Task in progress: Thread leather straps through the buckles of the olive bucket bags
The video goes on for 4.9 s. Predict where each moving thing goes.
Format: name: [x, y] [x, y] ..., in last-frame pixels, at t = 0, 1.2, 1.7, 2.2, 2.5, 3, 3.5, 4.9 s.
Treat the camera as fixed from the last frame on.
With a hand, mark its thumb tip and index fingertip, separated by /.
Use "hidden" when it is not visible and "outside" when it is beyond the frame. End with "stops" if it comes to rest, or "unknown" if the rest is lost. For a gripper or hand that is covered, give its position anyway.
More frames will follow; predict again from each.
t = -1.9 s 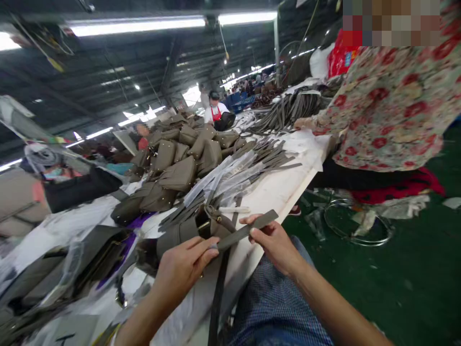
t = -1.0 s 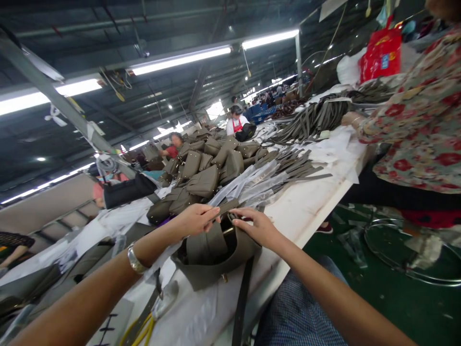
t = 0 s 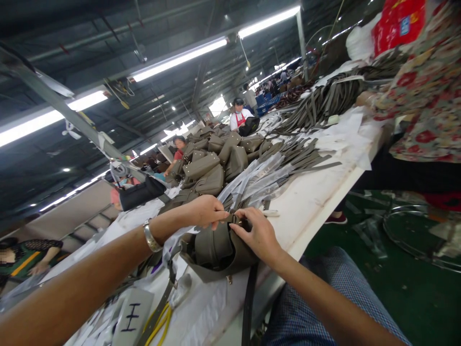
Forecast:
olive bucket bag: [220, 250] [222, 253] [222, 255] [223, 253] [224, 252] [228, 252] stops
olive leather strap with plastic-wrapped middle: [171, 248] [180, 255] [180, 267] [180, 264] [181, 264] [180, 266] [226, 234] [226, 232]
left hand: [229, 216]/[213, 228] [233, 221]/[227, 227] [236, 223]/[228, 230] [236, 222]/[228, 231] [234, 223]/[229, 231] [231, 228]/[236, 214] [239, 240]/[241, 229] [236, 233]/[233, 227]
right hand: [233, 225]/[236, 218] [235, 228]/[238, 222] [233, 231]/[237, 224] [236, 230]/[238, 221] [236, 230]/[239, 223] [240, 231]/[239, 226] [242, 231]/[240, 231] [242, 231]/[246, 231]

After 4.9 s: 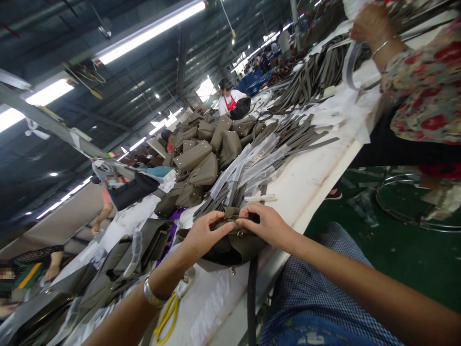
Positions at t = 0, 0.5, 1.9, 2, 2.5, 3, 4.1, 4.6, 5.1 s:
olive bucket bag: [229, 244] [230, 241] [217, 235] [215, 236] [213, 237] [182, 253] [90, 342] [176, 271] [176, 268]
olive leather strap with plastic-wrapped middle: [222, 224] [222, 224] [221, 228] [221, 227] [223, 228] [177, 255] [37, 296] [161, 232] [178, 232]
left hand: [233, 224]/[229, 218] [233, 227]/[228, 224] [229, 230]/[229, 223] [228, 231]/[229, 223] [229, 230]/[229, 226] [164, 267]/[176, 275] [133, 241]/[147, 246] [171, 279]/[169, 267] [136, 278]/[142, 265]
right hand: [239, 221]/[243, 221] [240, 220]/[238, 222] [235, 227]/[237, 224] [235, 229]/[236, 224] [236, 229]/[236, 226] [182, 236]/[193, 229] [34, 305]/[65, 290] [149, 240]/[166, 242] [165, 246]/[181, 248]

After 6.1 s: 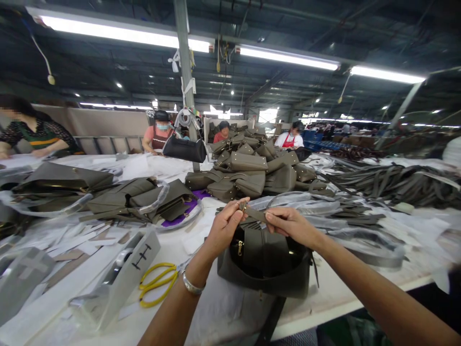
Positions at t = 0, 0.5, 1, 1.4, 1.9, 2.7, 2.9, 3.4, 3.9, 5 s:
olive bucket bag: [265, 259] [268, 266] [269, 268] [270, 266] [268, 270] [270, 269] [267, 268] [269, 267] [270, 266] [262, 264]
olive leather strap with plastic-wrapped middle: [292, 226] [262, 216] [326, 178] [324, 218] [316, 222] [332, 219] [313, 217] [301, 229] [304, 232] [275, 232]
left hand: [244, 212]/[252, 209] [263, 225]/[266, 225] [292, 232]/[292, 230] [283, 222]/[285, 214] [281, 224]/[286, 213] [286, 234]/[284, 215] [278, 240]/[275, 218] [262, 225]/[258, 216] [265, 228]/[261, 219] [246, 225]/[243, 219]
right hand: [265, 216]/[271, 232] [254, 219]/[249, 198] [343, 157]/[277, 160] [310, 208]/[299, 201] [296, 218]/[290, 217] [302, 210]/[293, 213] [345, 191]/[334, 189] [312, 208]/[326, 226] [291, 212]/[305, 225] [264, 233]/[255, 220]

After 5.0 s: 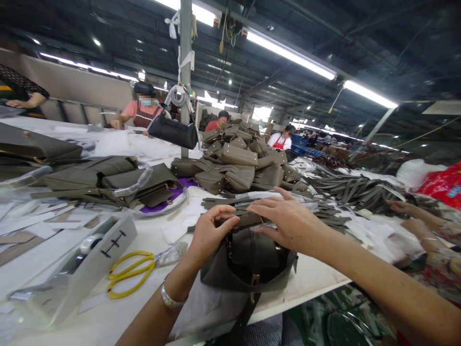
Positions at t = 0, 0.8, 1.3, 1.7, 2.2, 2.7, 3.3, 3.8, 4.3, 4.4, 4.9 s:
olive bucket bag: [249, 258] [250, 261] [249, 263] [254, 265] [257, 267] [254, 267] [254, 265] [254, 267] [255, 258] [256, 258] [269, 264]
olive leather strap with plastic-wrapped middle: [267, 227] [259, 236] [253, 240] [261, 245] [268, 260] [259, 248] [254, 238] [272, 207] [292, 215] [298, 217] [291, 216]
left hand: [238, 218]/[234, 211] [232, 242]/[233, 229] [235, 239]/[230, 229] [240, 244]/[235, 233] [240, 243]/[236, 231] [231, 234]/[228, 224] [213, 247]/[209, 231] [226, 248]/[223, 245] [194, 275]/[190, 274] [198, 257]/[196, 249] [252, 216]/[254, 223]
right hand: [255, 227]/[247, 213] [254, 198]/[254, 208] [237, 222]/[248, 230] [238, 233]/[252, 240] [239, 225]/[237, 225] [238, 243]/[240, 231] [244, 208]/[231, 192] [246, 203]/[248, 172] [254, 197]/[248, 175] [252, 199]/[241, 179] [294, 232]/[279, 237]

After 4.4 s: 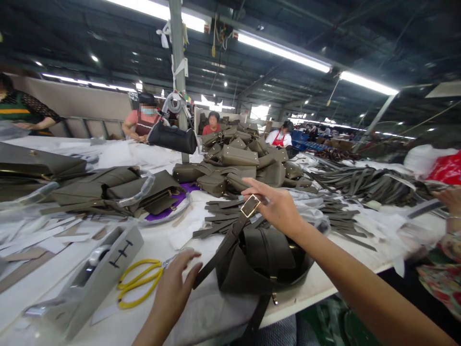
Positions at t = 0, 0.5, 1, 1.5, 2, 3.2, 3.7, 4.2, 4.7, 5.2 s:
olive bucket bag: [262, 259] [275, 265] [287, 261] [289, 266] [290, 264] [293, 265] [291, 263] [290, 263] [293, 262] [295, 261]
olive leather strap with plastic-wrapped middle: [303, 215] [295, 215] [302, 175] [314, 188] [326, 196] [333, 199] [333, 202] [333, 198] stops
left hand: [204, 262]/[202, 254] [254, 218]/[257, 224] [275, 217]/[274, 223] [285, 221]/[284, 231] [288, 221]/[287, 233] [294, 227]/[290, 235] [292, 227]/[289, 236] [286, 218]/[284, 216] [287, 217]/[291, 214] [284, 217]/[285, 218]
right hand: [254, 200]/[242, 180] [299, 230]/[284, 236] [308, 156]/[288, 160] [297, 184]/[286, 189] [302, 195]/[285, 199] [309, 208]/[287, 206] [307, 209]/[290, 215] [290, 232]/[282, 227] stops

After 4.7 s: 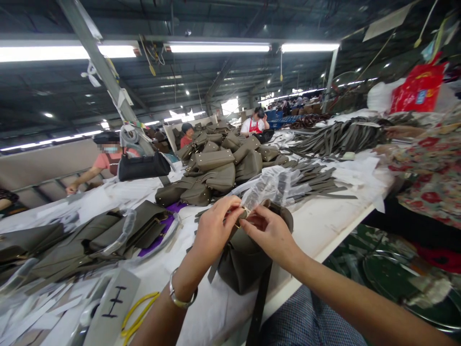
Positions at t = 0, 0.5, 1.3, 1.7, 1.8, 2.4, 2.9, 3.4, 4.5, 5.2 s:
olive bucket bag: [252, 250] [253, 249] [254, 247] [253, 245] [253, 245] [262, 243] [281, 237] [287, 243] [211, 249] [255, 247]
olive leather strap with plastic-wrapped middle: [274, 177] [273, 177] [269, 175] [266, 176] [267, 177] [250, 162] [264, 163] [276, 164] [195, 186] [227, 184]
small white stick tool: hidden hidden hidden hidden hidden hidden hidden hidden [280, 222] [328, 226]
left hand: [240, 210]/[243, 205] [236, 211]/[240, 211] [224, 229]/[226, 225] [220, 230]/[225, 221] [222, 231]/[224, 213] [245, 237]/[242, 233] [263, 242]/[252, 248] [270, 251]/[266, 250] [189, 212]/[187, 207] [273, 235]/[274, 231]
right hand: [241, 222]/[243, 219] [241, 225]/[238, 218] [232, 235]/[232, 240] [240, 241]/[238, 238] [246, 258]/[242, 246] [271, 232]/[266, 229] [258, 263]/[264, 259] [272, 267]/[272, 273] [289, 234]/[284, 225] [322, 231]/[313, 231]

